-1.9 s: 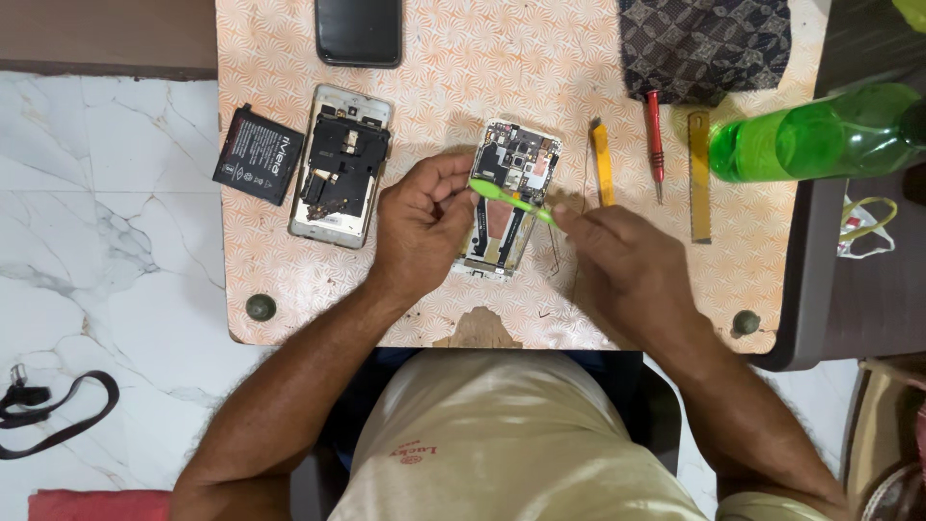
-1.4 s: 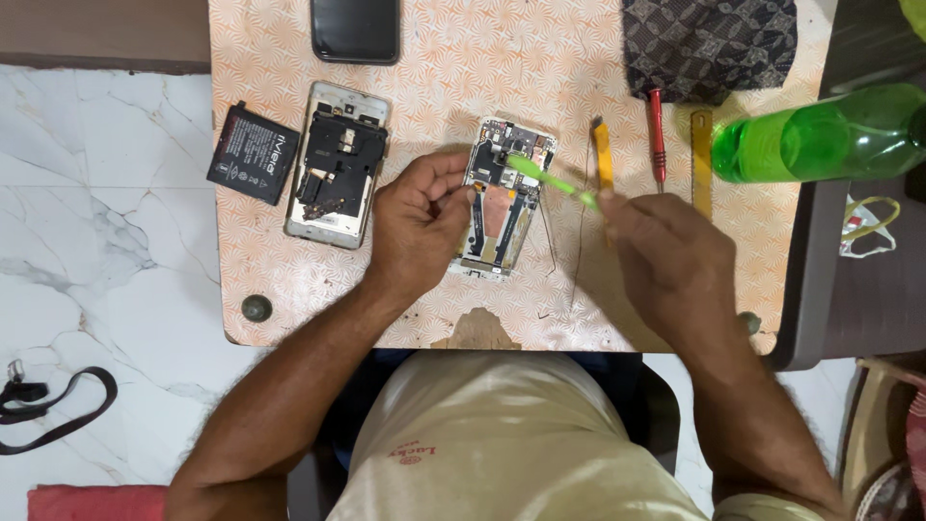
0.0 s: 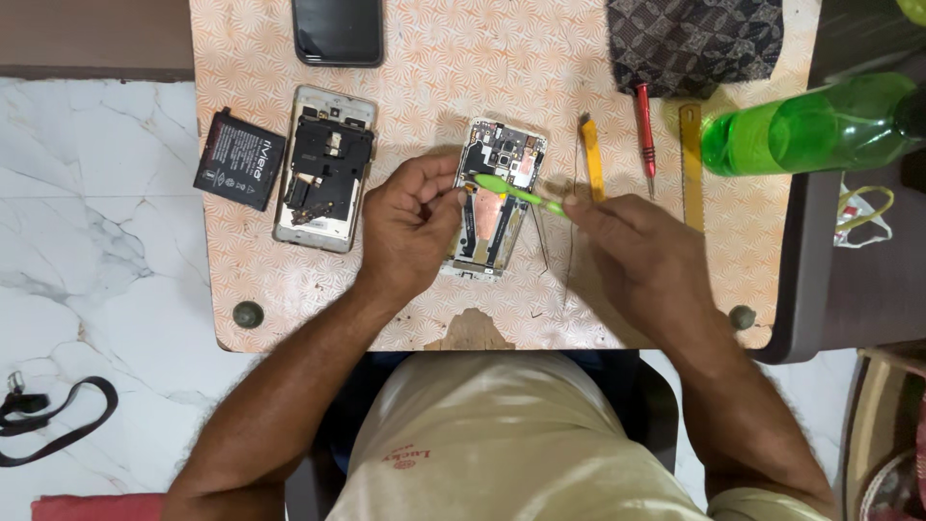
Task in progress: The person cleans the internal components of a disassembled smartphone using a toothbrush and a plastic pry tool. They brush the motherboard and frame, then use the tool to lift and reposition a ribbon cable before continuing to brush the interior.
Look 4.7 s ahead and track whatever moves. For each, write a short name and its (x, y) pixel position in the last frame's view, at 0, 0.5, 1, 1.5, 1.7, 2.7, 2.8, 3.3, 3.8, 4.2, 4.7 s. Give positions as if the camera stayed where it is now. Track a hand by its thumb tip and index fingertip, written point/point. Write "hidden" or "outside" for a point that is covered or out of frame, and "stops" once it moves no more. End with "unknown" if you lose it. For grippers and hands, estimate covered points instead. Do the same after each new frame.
green toothbrush: (547, 204) (545, 204) (531, 208) (532, 226) (532, 225) (537, 222) (528, 231) (577, 225) (571, 239) (570, 235) (558, 248)
phone chassis with exposed motherboard: (493, 198) (496, 199) (495, 200) (497, 201) (494, 202) (494, 198) (492, 200) (486, 212) stops
left hand: (459, 194)/(465, 157) (460, 196)/(464, 158) (459, 195)/(467, 157) (458, 201)/(466, 161) (459, 199)/(465, 161) (455, 199)/(464, 159) (453, 200)/(464, 159) (453, 206)/(463, 168) (457, 212)/(458, 174) (488, 235)/(498, 211) (487, 240)/(493, 221)
right hand: (589, 229)/(563, 200) (586, 229)/(563, 205) (575, 241)/(548, 206) (565, 267)/(543, 227) (571, 269)/(547, 227) (575, 263)/(552, 225) (572, 267)/(548, 230) (615, 258)/(598, 225) (608, 269)/(591, 234) (598, 262)/(587, 230) (575, 282)/(575, 241)

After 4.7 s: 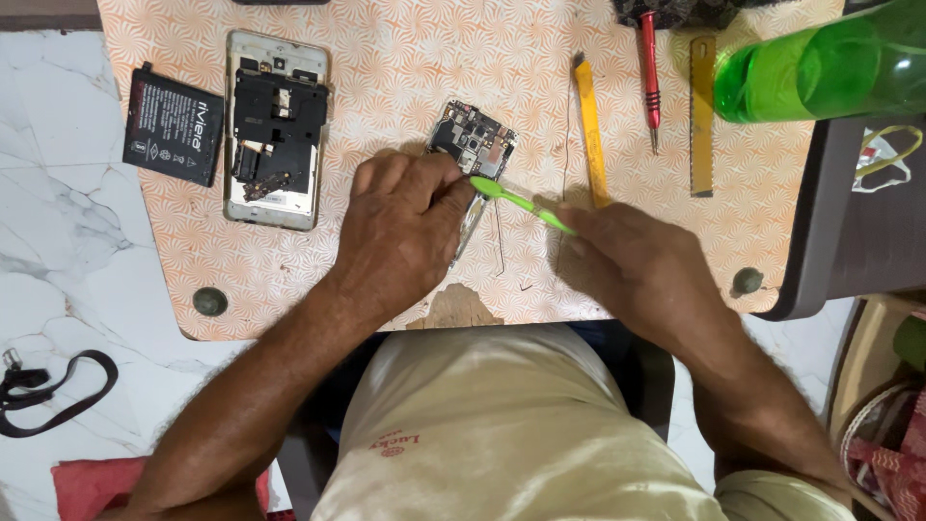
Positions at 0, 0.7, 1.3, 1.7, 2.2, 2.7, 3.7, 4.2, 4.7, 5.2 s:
green toothbrush: (546, 216) (533, 211) (534, 215) (539, 212) (561, 194) (533, 204) (538, 215) stops
left hand: (464, 209)/(470, 187) (459, 218)/(464, 197) (461, 210)/(462, 194) (459, 215)/(459, 194) (459, 211)/(466, 182) (457, 217)/(466, 190) (461, 224)/(460, 193) stops
right hand: (565, 254)/(565, 207) (569, 246)/(554, 207) (569, 257)/(559, 212) (566, 251)/(562, 212) (599, 226)/(585, 198) (567, 246)/(559, 202) (571, 251)/(557, 209) (570, 257)/(557, 208) (566, 254)/(552, 205) (561, 254)/(556, 208)

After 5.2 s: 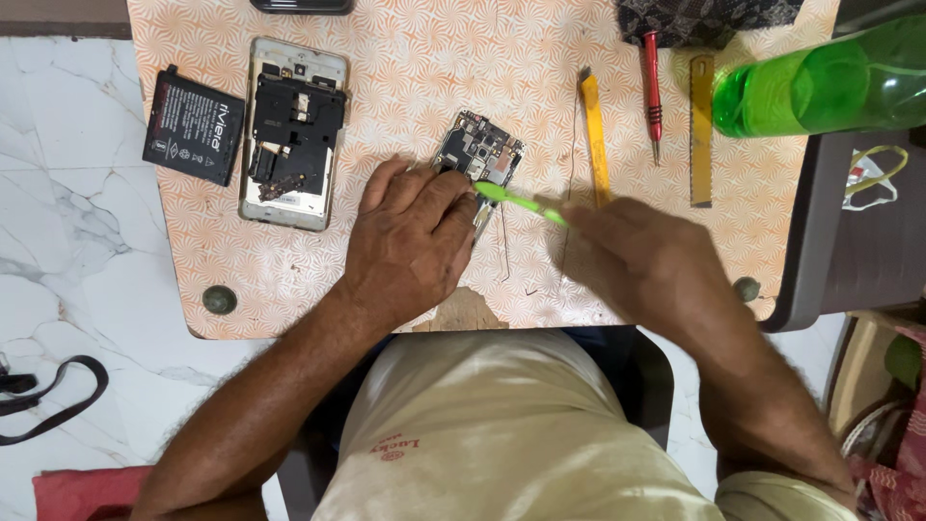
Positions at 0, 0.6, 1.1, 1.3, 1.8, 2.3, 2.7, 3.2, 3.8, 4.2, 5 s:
green toothbrush: (548, 214) (547, 213) (541, 228) (562, 224) (552, 205) (556, 203) (577, 192) (583, 183) (570, 193) (585, 182) (566, 180)
right hand: (569, 255)/(566, 210) (575, 254)/(566, 209) (568, 267)/(559, 223) (586, 255)/(583, 223) (570, 248)/(567, 202) (580, 235)/(569, 196) (609, 225)/(596, 192) (609, 213)/(597, 188) (613, 215)/(595, 186) (614, 210)/(600, 184) (594, 214)/(583, 176)

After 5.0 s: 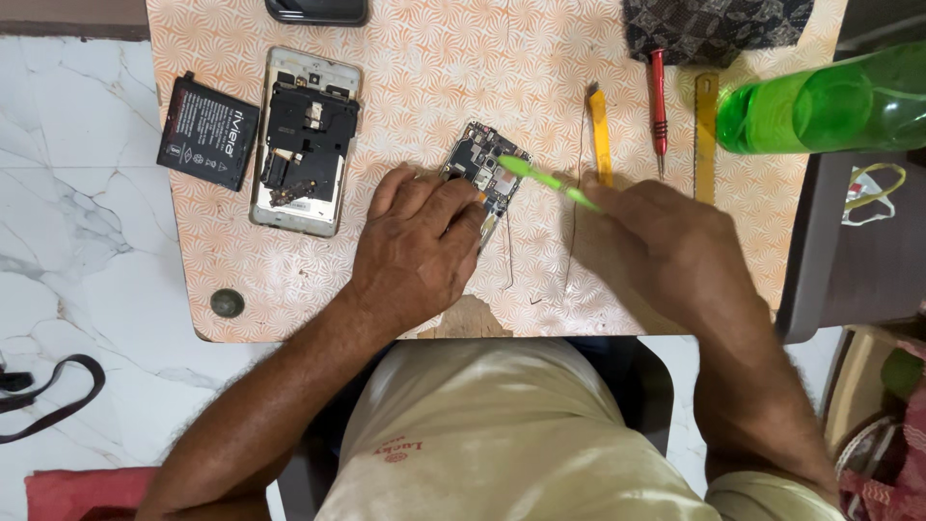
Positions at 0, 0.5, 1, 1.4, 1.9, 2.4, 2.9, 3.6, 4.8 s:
green toothbrush: (572, 192) (561, 193) (559, 192) (560, 191) (563, 186) (542, 193) (541, 178) (530, 158) (516, 156)
right hand: (598, 225)/(588, 189) (591, 229)/(578, 188) (589, 227)/(575, 185) (590, 225)/(576, 184) (585, 223)/(575, 180) (583, 227)/(562, 184) (582, 214)/(551, 170) (570, 192)/(538, 158) (554, 183)/(531, 150)

